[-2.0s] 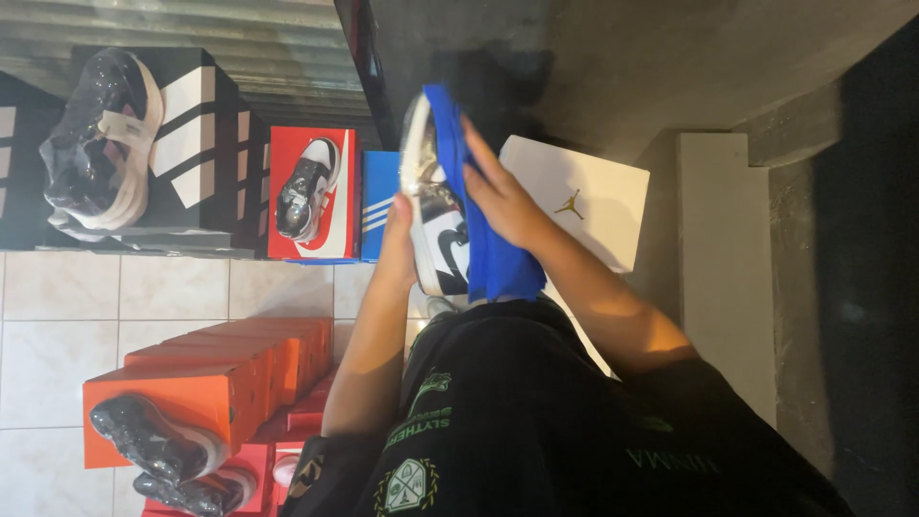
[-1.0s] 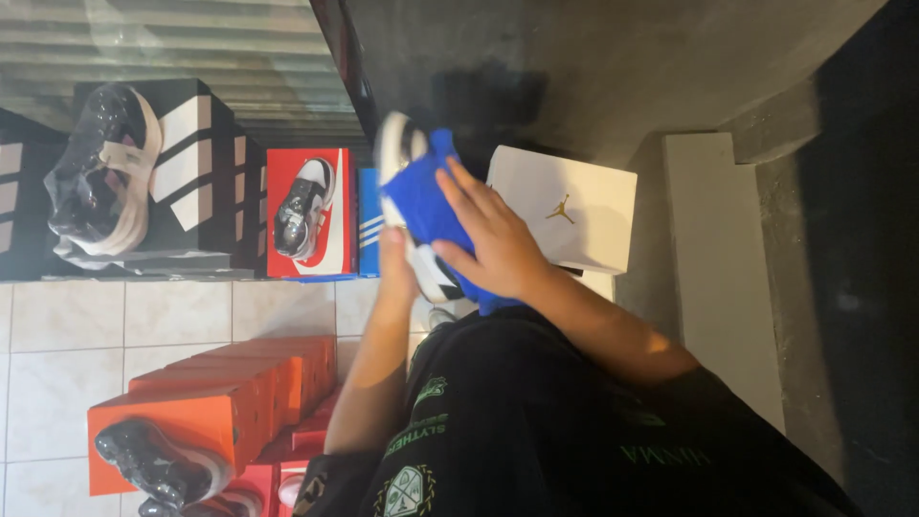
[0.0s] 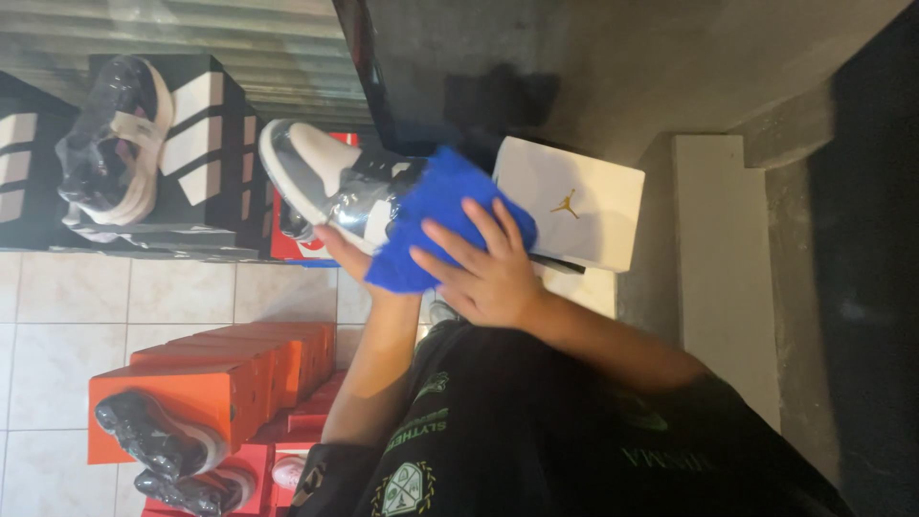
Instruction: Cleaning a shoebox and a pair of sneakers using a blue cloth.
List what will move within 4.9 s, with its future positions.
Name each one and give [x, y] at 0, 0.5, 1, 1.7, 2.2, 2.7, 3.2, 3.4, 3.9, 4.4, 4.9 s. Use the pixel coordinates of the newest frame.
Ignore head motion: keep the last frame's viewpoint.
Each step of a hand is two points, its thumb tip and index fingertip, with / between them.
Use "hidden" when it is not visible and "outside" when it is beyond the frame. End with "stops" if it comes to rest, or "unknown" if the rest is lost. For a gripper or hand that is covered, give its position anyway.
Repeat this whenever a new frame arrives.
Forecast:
black and white plastic-wrapped sneaker: [366, 197] [390, 210] [399, 217] [439, 229] [400, 165] [415, 183] [373, 183] [363, 181] [355, 178] [413, 179] [434, 227]
blue cleaning cloth: [442, 215] [489, 240] [444, 228] [471, 207] [470, 200] [503, 209] [494, 213] [448, 171] [459, 197] [497, 273] [462, 216]
left hand: [336, 220]/[374, 174] [335, 221]/[382, 173] [345, 225]/[391, 188] [400, 221]/[439, 183] [359, 186]/[390, 142] [356, 187]/[400, 146] [341, 204]/[368, 155] [353, 214]/[369, 166] [318, 217]/[347, 155] [335, 185]/[383, 156] [430, 220]/[420, 199]
right hand: [441, 279]/[414, 250] [493, 237]/[469, 175] [447, 248]/[434, 156] [449, 185]/[448, 107] [448, 260]/[453, 211] [517, 228]/[502, 163] [496, 221]/[507, 172] [431, 221]/[431, 162] [448, 224]/[479, 164] [492, 185]/[466, 185] [438, 164]/[444, 127]

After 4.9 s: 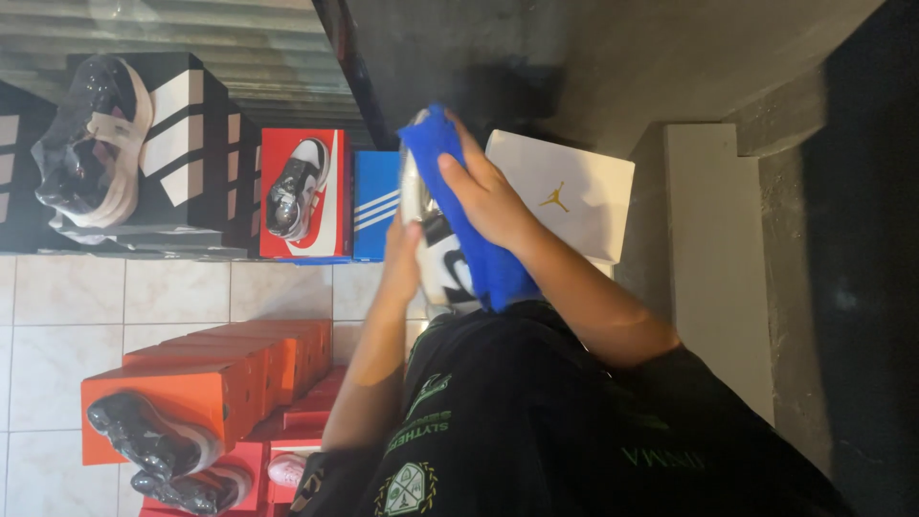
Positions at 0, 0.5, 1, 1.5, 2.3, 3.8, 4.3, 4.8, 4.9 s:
black and white plastic-wrapped sneaker: [434, 223] [411, 207] [501, 193] [492, 168] [429, 273] [448, 226] [436, 253] [439, 220] [443, 231]
blue cleaning cloth: [462, 213] [447, 217] [544, 289] [531, 227] [432, 219] [430, 232] [425, 183] [399, 227] [402, 217]
left hand: [429, 216]/[419, 194] [410, 199]/[407, 174] [461, 162]/[459, 130] [454, 188]/[450, 152] [396, 283]/[405, 230] [373, 276]/[382, 275] [377, 276]/[390, 274] stops
right hand: [437, 160]/[442, 120] [454, 226]/[441, 165] [513, 186]/[502, 155] [535, 176]/[531, 157] [447, 230]/[437, 176] [420, 265]/[392, 251] [459, 225]/[426, 188] [427, 283]/[387, 251] [442, 267]/[405, 228]

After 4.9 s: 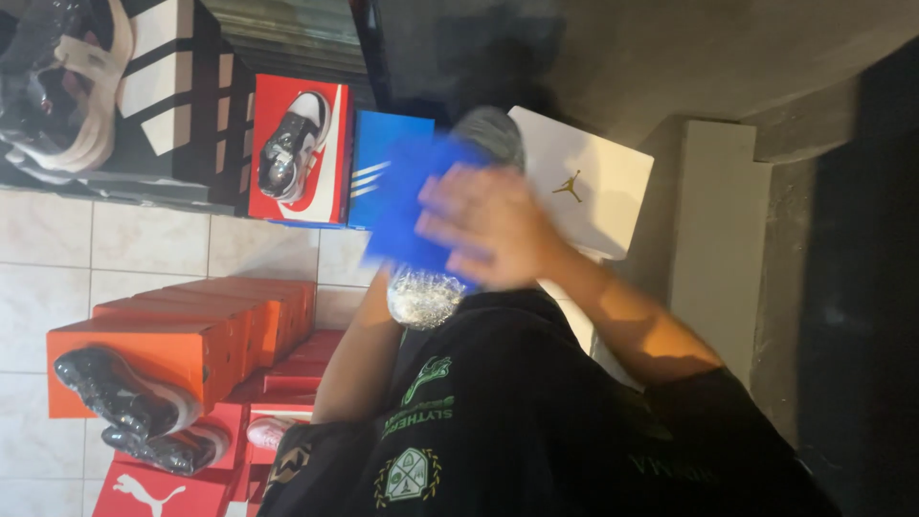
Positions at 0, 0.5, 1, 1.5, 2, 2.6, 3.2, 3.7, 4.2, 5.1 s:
black and white plastic-wrapped sneaker: [451, 218] [449, 243] [453, 251] [459, 234] [463, 229] [462, 192] [449, 196] [449, 247] [466, 221] [536, 241]
blue cleaning cloth: [416, 204] [476, 179] [485, 173] [501, 172] [484, 140] [471, 179] [437, 164] [456, 161] [512, 172] [606, 278]
white Jordan shoebox: [573, 184] [573, 184] [573, 184] [573, 184] [573, 184] [573, 184] [573, 184] [573, 184] [573, 184] [540, 194]
left hand: [380, 261]/[398, 260] [384, 261]/[405, 260] [425, 241]/[451, 242] [432, 238]/[462, 241] [432, 233]/[469, 225] [406, 251]/[442, 242] [391, 264]/[425, 251] [411, 238]/[442, 227] [431, 235]/[454, 195] [475, 160]/[471, 140]
right hand: [453, 258]/[418, 215] [469, 188]/[464, 122] [486, 193]/[498, 130] [502, 160]/[516, 105] [499, 190]/[482, 145] [525, 204]/[513, 174] [460, 242]/[438, 199] [483, 226]/[454, 188] [518, 183]/[527, 150] [616, 258]/[569, 231]

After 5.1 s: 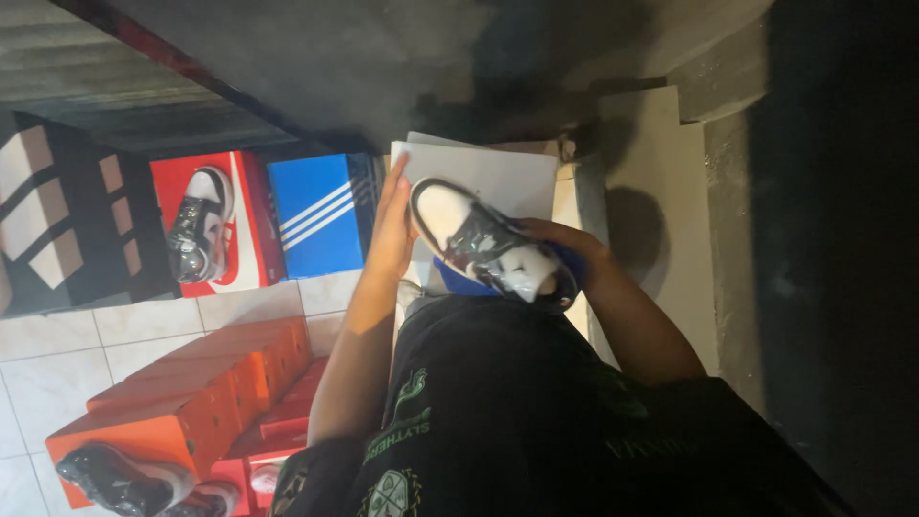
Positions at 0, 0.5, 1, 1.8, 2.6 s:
black and white plastic-wrapped sneaker: [491, 243] [471, 215] [447, 200] [442, 216] [492, 201]
blue cleaning cloth: [563, 266] [561, 223] [546, 237] [532, 269] [534, 296]
white Jordan shoebox: [477, 201] [453, 206] [453, 206] [442, 212] [485, 199]
left hand: [408, 180]/[403, 160] [382, 198]/[383, 189] [365, 208]/[365, 201] [380, 233]/[372, 223] [419, 182]/[409, 160]
right hand: [567, 245]/[518, 228] [563, 199]/[543, 202] [555, 231]/[546, 209] [535, 252]/[532, 244] [522, 283]/[568, 249]

